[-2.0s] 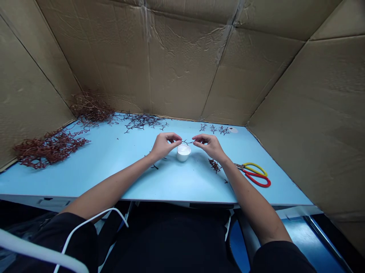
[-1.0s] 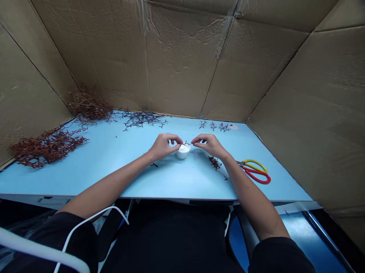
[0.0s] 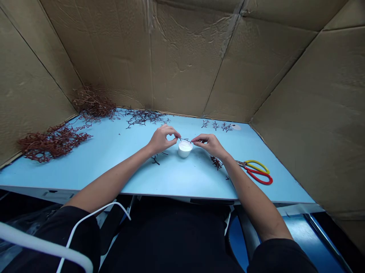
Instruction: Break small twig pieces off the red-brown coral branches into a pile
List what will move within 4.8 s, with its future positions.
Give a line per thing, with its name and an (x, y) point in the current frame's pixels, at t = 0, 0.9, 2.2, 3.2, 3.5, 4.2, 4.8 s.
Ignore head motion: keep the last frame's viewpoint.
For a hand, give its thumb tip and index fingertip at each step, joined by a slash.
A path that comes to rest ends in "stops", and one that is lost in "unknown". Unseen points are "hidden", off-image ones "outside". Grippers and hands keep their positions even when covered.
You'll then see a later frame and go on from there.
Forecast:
dark brown forked twig stem: (186, 140) (188, 141) (172, 118) (164, 143) (166, 151) (166, 154) (170, 157)
left hand: (176, 138)/(181, 139) (177, 139)/(181, 141) (172, 129)/(169, 127) (164, 152)/(162, 154) (164, 160)/(163, 162) (163, 161)/(164, 162) (164, 161)/(166, 162)
right hand: (193, 143)/(191, 143) (194, 143)/(194, 142) (213, 161)/(210, 161) (178, 165)/(177, 167) (176, 166)/(175, 167) (173, 169)/(169, 168) (175, 167)/(174, 166)

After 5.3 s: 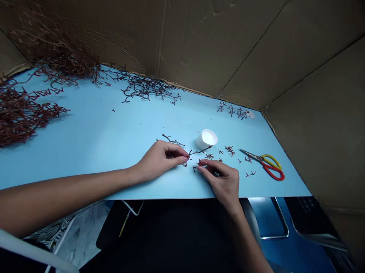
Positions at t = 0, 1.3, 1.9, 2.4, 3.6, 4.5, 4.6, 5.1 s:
dark brown forked twig stem: (197, 152) (198, 155) (198, 157) (197, 160) (197, 156) (190, 159) stops
small red-brown twig tip: (195, 168) (194, 164) (191, 163) (188, 165) hidden hidden hidden hidden
left hand: (189, 160)/(190, 161) (188, 161)/(189, 164) (188, 161)/(189, 166) (187, 163)/(189, 168) (186, 157)/(191, 158) (188, 159)/(189, 161) stops
right hand: (199, 166)/(199, 164) (195, 160)/(192, 168) (193, 163)/(189, 170) (190, 164)/(187, 172) (213, 162)/(211, 163) (193, 156)/(191, 158) (194, 156)/(191, 159) (191, 156)/(189, 156)

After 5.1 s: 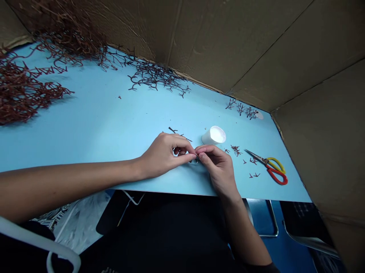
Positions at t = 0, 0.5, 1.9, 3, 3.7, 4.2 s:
dark brown forked twig stem: (196, 155) (194, 142) (199, 142) (198, 146) (201, 143) (201, 148)
small red-brown twig tip: hidden (190, 160) (199, 143) (198, 146) (200, 146) (201, 150)
small red-brown twig tip: hidden hidden hidden hidden (225, 164) (217, 152)
left hand: (195, 156)/(195, 159) (193, 137)/(192, 140) (201, 145)/(191, 149) (196, 149)/(191, 151) (198, 147)/(193, 150) (197, 153)/(193, 152)
right hand: (199, 152)/(197, 152) (195, 164)/(191, 158) (203, 144)/(199, 146) (199, 146)/(198, 150) (228, 168)/(224, 167) (220, 150)/(221, 152)

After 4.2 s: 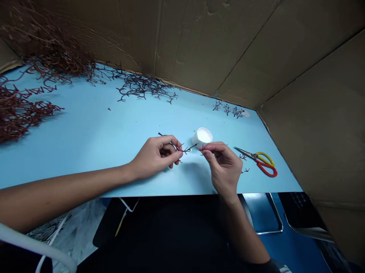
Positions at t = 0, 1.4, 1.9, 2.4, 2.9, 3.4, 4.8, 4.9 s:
dark brown forked twig stem: (186, 149) (182, 150) (181, 150) (181, 149) (194, 137) (229, 99) (219, 107) (219, 107)
dark brown forked twig stem: hidden (159, 136) (159, 136) (159, 136) (159, 136) (159, 136) (159, 136) (171, 142)
small red-brown twig tip: (201, 152) (182, 152) (181, 152) (182, 152) hidden hidden hidden hidden
left hand: (183, 154)/(180, 154) (178, 153)/(177, 157) (177, 154)/(176, 159) (179, 152)/(178, 156) (184, 153)/(183, 133) (181, 146)/(180, 136) (164, 138)/(167, 138) (165, 139)/(166, 140)
right hand: (204, 150)/(204, 151) (186, 154)/(187, 153) (184, 155)/(184, 155) (187, 155)/(188, 148) (209, 129)/(208, 131) (229, 101)/(227, 102) (227, 145)/(225, 146) (231, 143)/(229, 144)

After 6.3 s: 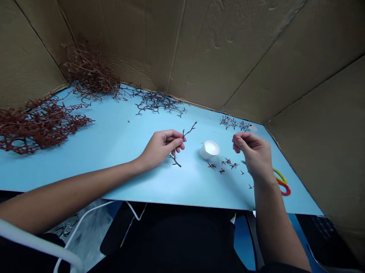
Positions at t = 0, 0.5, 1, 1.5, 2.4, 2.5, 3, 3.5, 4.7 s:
dark brown forked twig stem: (188, 132) (219, 136) (224, 136) (225, 137) (235, 133) (230, 132) (227, 135) (227, 137) (240, 142)
small red-brown twig tip: (234, 139) (243, 138) (241, 137) (241, 138) (220, 144) (219, 144) (216, 145) (215, 147) (221, 152)
left hand: (186, 139)/(185, 143) (210, 141)/(208, 142) (211, 141)/(212, 141) (214, 141)/(213, 140) (227, 143)/(211, 145) (226, 143)/(211, 145) (224, 144)/(211, 145) (222, 146)/(210, 147) (223, 148)/(211, 145)
right hand: (232, 139)/(232, 140) (243, 134)/(241, 136) (242, 136)/(239, 138) (243, 137)/(239, 138) (220, 142)/(213, 147) (219, 142)/(212, 149) (216, 143)/(211, 150) (214, 145)/(212, 151) (224, 153)/(217, 157)

